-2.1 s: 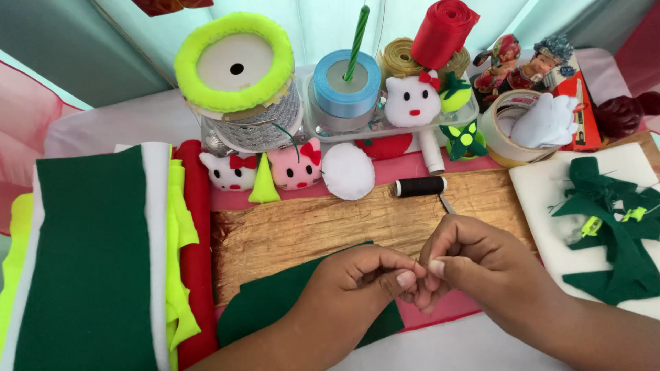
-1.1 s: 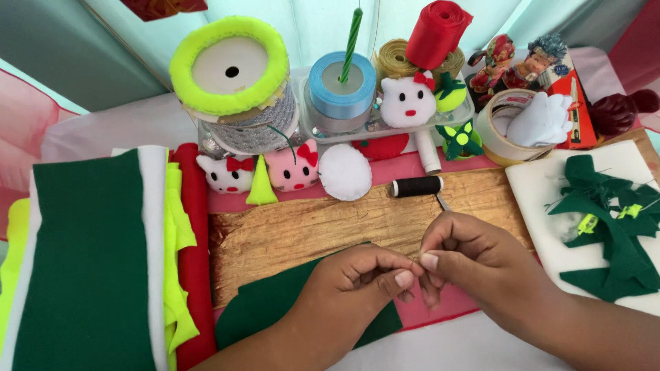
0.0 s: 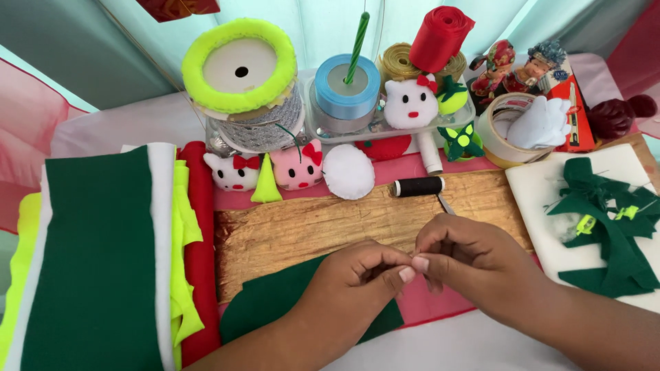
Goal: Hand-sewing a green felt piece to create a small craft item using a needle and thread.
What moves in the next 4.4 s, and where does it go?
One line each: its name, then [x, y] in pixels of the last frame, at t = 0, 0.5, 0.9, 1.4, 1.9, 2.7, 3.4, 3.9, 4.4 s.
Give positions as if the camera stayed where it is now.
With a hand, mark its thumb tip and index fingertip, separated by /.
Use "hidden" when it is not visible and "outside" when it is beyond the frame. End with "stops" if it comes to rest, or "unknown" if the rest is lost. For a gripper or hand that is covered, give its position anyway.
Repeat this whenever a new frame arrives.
sewing needle with black thread: [411, 256] [405, 251] [384, 232] [381, 231] [396, 245] [403, 253] [342, 211] [288, 183] [220, 162]
left hand: [412, 271]/[423, 270] [394, 255]/[406, 257] [372, 236]/[384, 240] [373, 240]/[382, 243] [382, 249]/[393, 252] [394, 256]/[403, 261] [331, 206]/[335, 206] [276, 179]/[288, 184] [201, 154]/[206, 162]
right hand: [417, 262]/[420, 266] [491, 189]/[491, 191] [634, 114]/[623, 121] [519, 152]/[531, 148] [447, 243]/[430, 213] [407, 264]/[402, 248] [475, 208]/[475, 218] [466, 196]/[468, 206] [465, 216]/[458, 224]

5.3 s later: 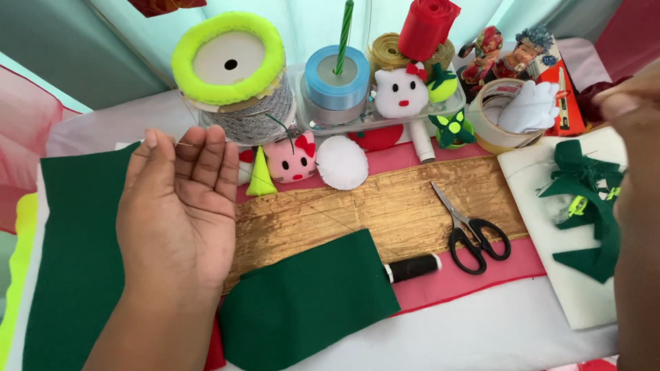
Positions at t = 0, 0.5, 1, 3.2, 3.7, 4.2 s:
sewing needle with black thread: [181, 144] [157, 143] [240, 165] [363, 192] [358, 186] [356, 182]
left hand: [153, 134]/[169, 142] [126, 131]/[142, 139] [250, 160]/[241, 167] [346, 200]/[358, 206] [339, 194]/[351, 201] [340, 194]/[353, 201]

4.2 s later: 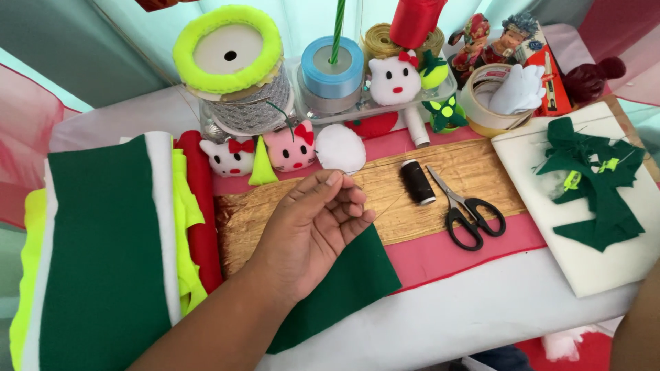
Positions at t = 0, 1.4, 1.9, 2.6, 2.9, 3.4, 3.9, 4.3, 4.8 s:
black-handled scissors: [461, 206] [461, 206] [461, 206] [461, 206] [454, 207] [456, 208] [441, 235] [436, 229] [430, 228]
sewing needle with black thread: [353, 171] [356, 182] [356, 178] [337, 172] [339, 174] [338, 166] [359, 185] [366, 195] [366, 192]
left hand: [337, 178]/[350, 184] [341, 185]/[354, 189] [341, 180]/[358, 186] [324, 173]/[336, 176] [323, 177]/[336, 180] [321, 171]/[335, 174] [347, 187]/[362, 194] [357, 193]/[365, 200] [358, 192]/[366, 200]

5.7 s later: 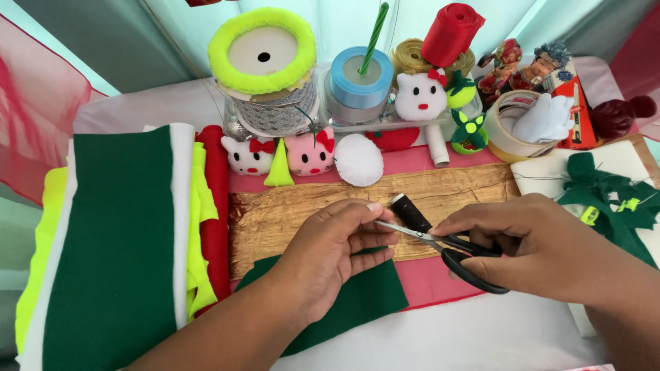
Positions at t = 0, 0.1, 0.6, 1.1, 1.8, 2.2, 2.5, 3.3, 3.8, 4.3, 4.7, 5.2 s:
black-handled scissors: [444, 247] [445, 246] [443, 245] [451, 265] [425, 273] [448, 259] stops
sewing needle with black thread: [386, 207] [386, 206] [385, 206] [383, 203] [403, 228] [418, 245] [423, 251] [426, 249] [428, 239] [431, 253] [439, 258] [438, 262]
left hand: [378, 205]/[390, 213] [377, 205]/[391, 212] [376, 205]/[390, 212] [374, 203]/[386, 208] [395, 225]/[400, 234] [414, 250]/[417, 260] [422, 253]/[424, 267] [413, 242]/[421, 245] [412, 239]/[426, 242] [416, 248]/[422, 255] [429, 263]/[429, 270] [435, 268]/[437, 269]
right hand: [466, 261]/[433, 237] [465, 259]/[433, 236] [465, 261]/[433, 236] [471, 273]/[437, 254] [436, 263]/[427, 250] [429, 260]/[425, 243] [432, 261]/[431, 247] [439, 258]/[430, 256] [446, 248]/[441, 246] [452, 278]/[446, 271] [453, 254]/[447, 250] [439, 251]/[434, 229]

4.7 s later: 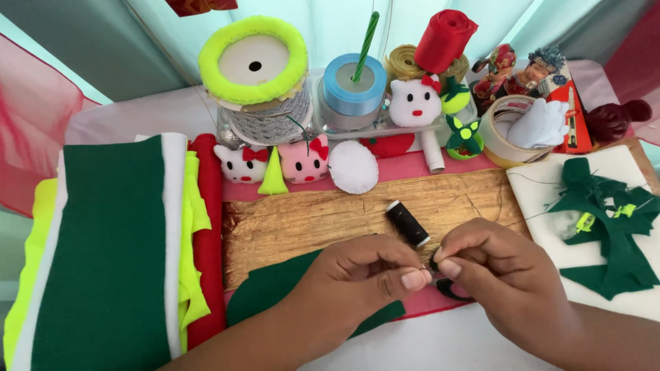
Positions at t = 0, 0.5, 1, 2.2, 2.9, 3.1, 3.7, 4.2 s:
sewing needle with black thread: [432, 271] [432, 275] [428, 249] [421, 253] [423, 254] [421, 256] [416, 253] [414, 254]
left hand: [421, 278]/[422, 285] [427, 284]/[429, 284] [410, 258]/[415, 260] [415, 259]/[420, 266] [416, 260]/[418, 265] [415, 263]/[415, 266] [395, 260]/[401, 256] [409, 259]/[405, 252]
right hand: [448, 265]/[442, 261] [434, 261]/[428, 239] [454, 251]/[447, 236] [430, 264]/[420, 256] [433, 249]/[429, 258] [432, 255]/[427, 260] [429, 248]/[425, 257] [422, 256]/[415, 260]

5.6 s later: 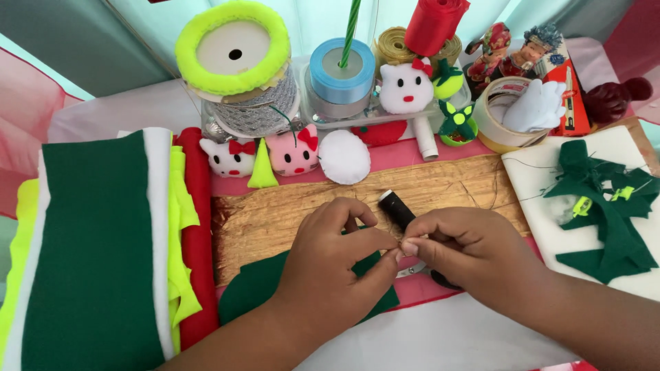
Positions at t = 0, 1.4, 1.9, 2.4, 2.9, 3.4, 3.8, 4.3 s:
sewing needle with black thread: [401, 246] [395, 255] [400, 249] [402, 235] [402, 234] [404, 236] [403, 238] [410, 235]
left hand: [394, 253]/[398, 248] [388, 261]/[386, 258] [389, 250]/[394, 247] [397, 252]/[385, 243] [387, 245]/[388, 225] [397, 247]/[401, 249] [390, 240]/[396, 240] [376, 228]/[377, 217]
right hand: [407, 246]/[408, 254] [399, 254]/[398, 264] [403, 243]/[405, 253] [408, 233]/[405, 243] [413, 230]/[412, 238] [417, 230]/[412, 239] [415, 237]/[414, 246] [418, 233]/[419, 242]

